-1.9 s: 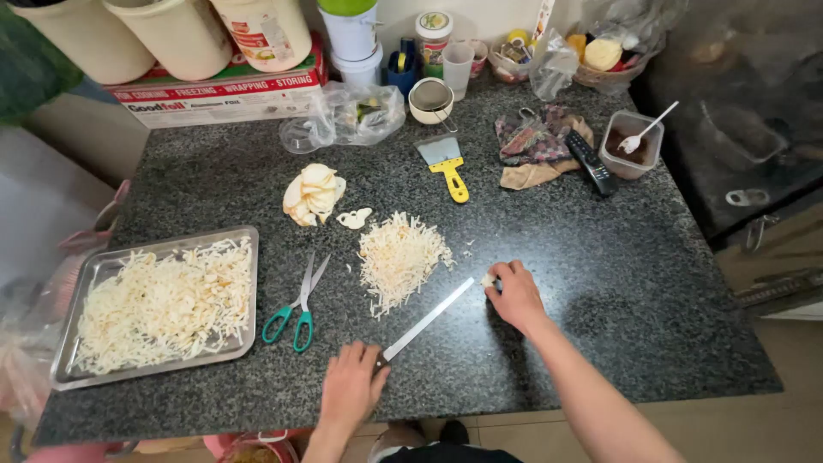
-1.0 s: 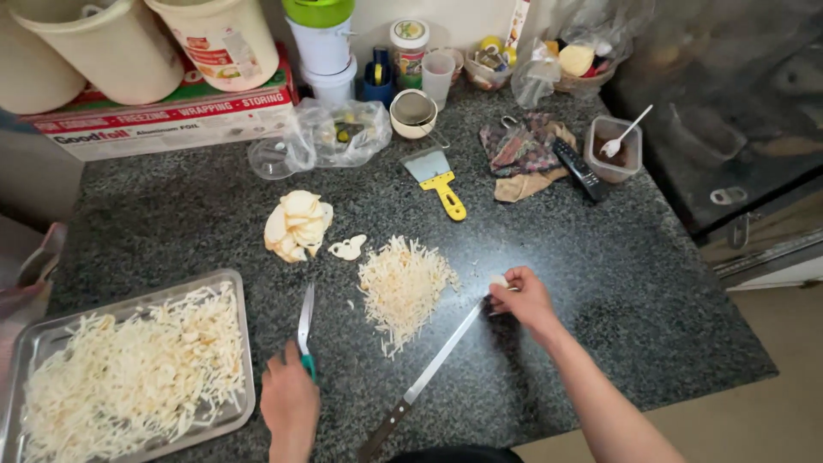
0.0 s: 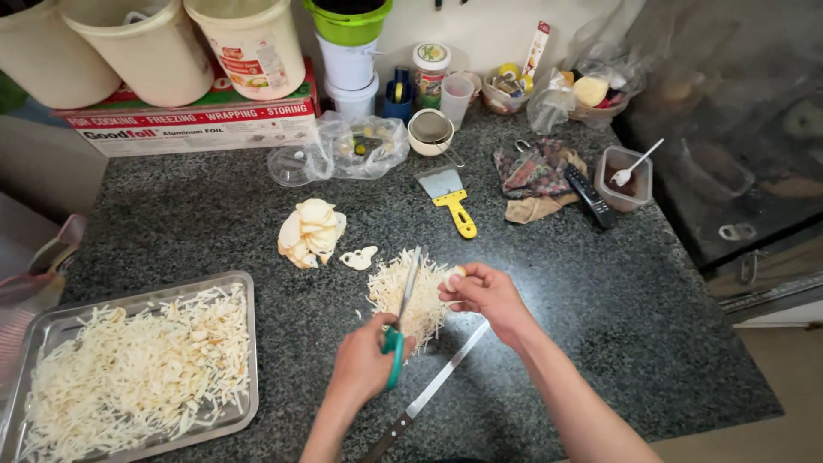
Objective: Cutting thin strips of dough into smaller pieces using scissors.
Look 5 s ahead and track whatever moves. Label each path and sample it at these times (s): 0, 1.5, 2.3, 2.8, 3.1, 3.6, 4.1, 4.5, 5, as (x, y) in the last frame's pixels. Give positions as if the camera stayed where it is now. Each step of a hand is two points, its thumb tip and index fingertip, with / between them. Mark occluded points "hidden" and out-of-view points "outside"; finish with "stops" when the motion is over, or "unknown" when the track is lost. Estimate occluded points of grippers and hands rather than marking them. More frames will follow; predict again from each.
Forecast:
teal-handled scissors: (399, 322) (434, 283) (440, 279) stops
small piece of dough: (454, 277) (463, 237) (467, 233) (465, 233) (468, 232) (471, 231) (476, 229) stops
left hand: (411, 346)/(395, 326) (436, 312)/(435, 299) (437, 312)/(443, 299) (437, 308)/(438, 284) (441, 311)/(441, 288) (439, 312)/(446, 301) (440, 306)/(438, 297) (443, 307)/(440, 294) (448, 307)/(443, 287)
right hand: (456, 281)/(454, 279) (467, 245)/(461, 241) (466, 240)/(458, 241) (468, 239)/(461, 239) (467, 240)/(460, 238) (468, 240)/(461, 239) (475, 231)/(473, 229) stops

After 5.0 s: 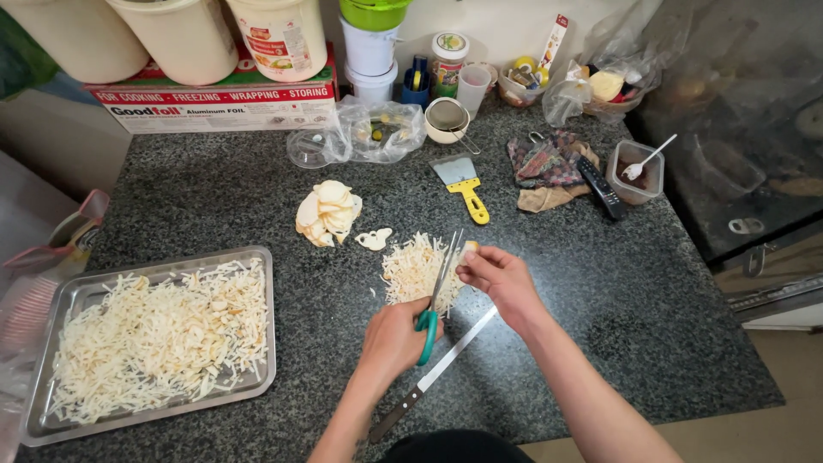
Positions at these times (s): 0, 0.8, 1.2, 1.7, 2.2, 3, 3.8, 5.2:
left hand: (443, 328)/(437, 309) (445, 332)/(438, 333) (444, 333)/(441, 331) (446, 332)/(439, 308) (441, 333)/(436, 332) (442, 333)/(437, 329) (441, 334)/(434, 333) (439, 332)/(434, 314)
right hand: (467, 256)/(466, 253) (459, 259)/(457, 258) (458, 258)/(459, 254) (461, 258)/(459, 260) stops

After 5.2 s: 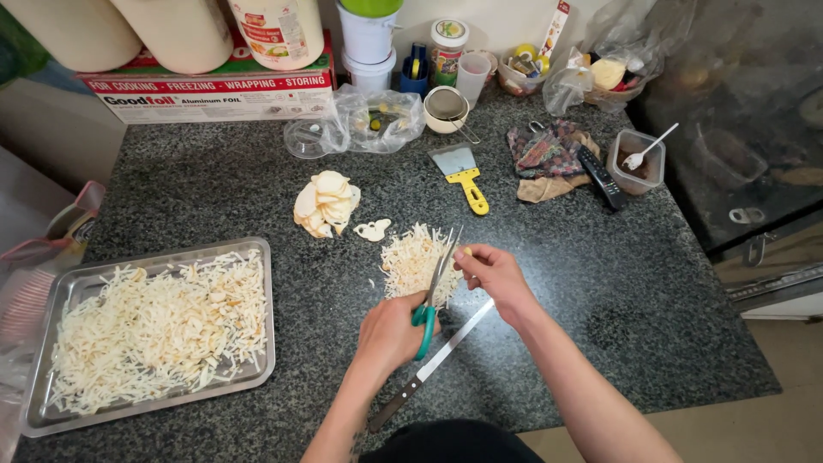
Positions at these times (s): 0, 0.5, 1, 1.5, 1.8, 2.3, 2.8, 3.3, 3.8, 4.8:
left hand: (439, 324)/(433, 306) (440, 325)/(432, 328) (444, 324)/(437, 304) (440, 325)/(435, 324) (441, 326)/(435, 306) (439, 325)/(432, 329) (439, 323)/(433, 305) (442, 325)/(434, 328) (441, 325)/(434, 314) (440, 324)/(435, 309)

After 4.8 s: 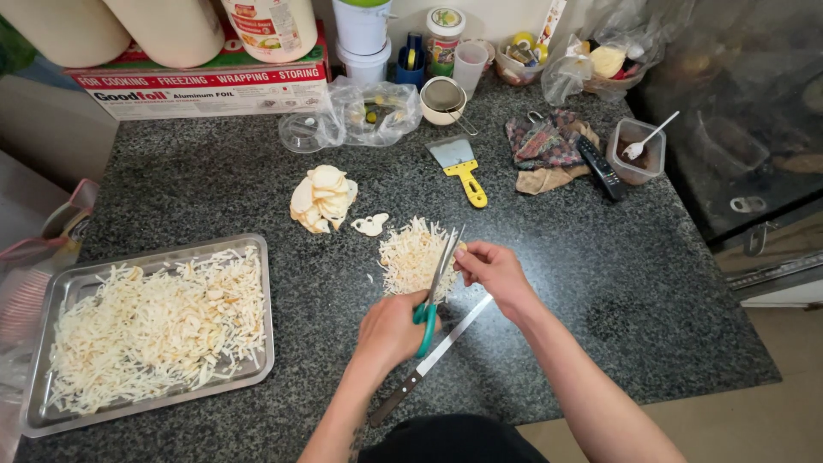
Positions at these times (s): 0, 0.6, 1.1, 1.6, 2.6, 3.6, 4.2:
left hand: (439, 319)/(434, 304) (441, 318)/(433, 322) (440, 320)/(433, 319) (441, 318)/(434, 303) stops

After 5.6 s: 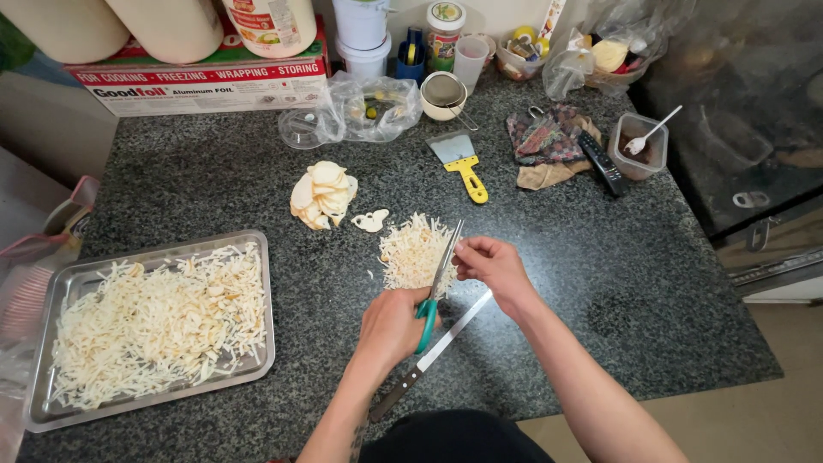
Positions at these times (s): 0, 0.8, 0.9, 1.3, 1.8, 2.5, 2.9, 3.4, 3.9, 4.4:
left hand: (442, 317)/(433, 321) (444, 316)/(433, 322) (442, 316)/(434, 322) (443, 316)/(437, 300) (447, 316)/(434, 323) (444, 318)/(437, 312) (445, 316)/(435, 321) (444, 315)/(436, 312) (442, 317)/(434, 321) (446, 315)/(439, 297)

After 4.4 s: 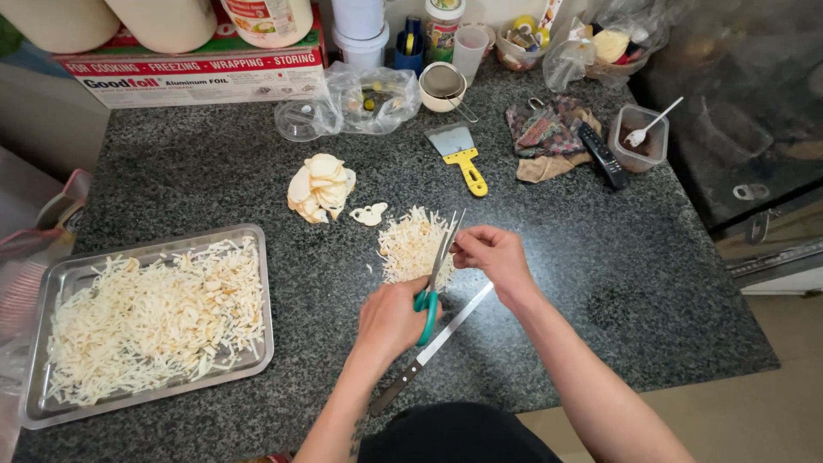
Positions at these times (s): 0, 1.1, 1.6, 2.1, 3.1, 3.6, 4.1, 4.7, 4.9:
teal-handled scissors: (432, 280) (433, 282) (432, 282) (432, 281) (427, 277) (435, 283) (434, 283) (387, 277) (363, 267)
left hand: (444, 308)/(436, 290) (441, 309)/(438, 297) (440, 309)/(433, 312) (442, 306)/(436, 298) (434, 304)/(431, 296) (444, 312)/(437, 313) (444, 313)/(434, 317) (380, 308)/(367, 266) (370, 293)/(346, 262)
right hand: (458, 237)/(457, 239) (459, 238)/(456, 239) (459, 239)/(456, 239) (459, 235)/(456, 237) (461, 237)/(457, 238) (461, 238)/(457, 237) (459, 239)/(456, 240) (473, 232)/(474, 224) (477, 234)/(477, 226)

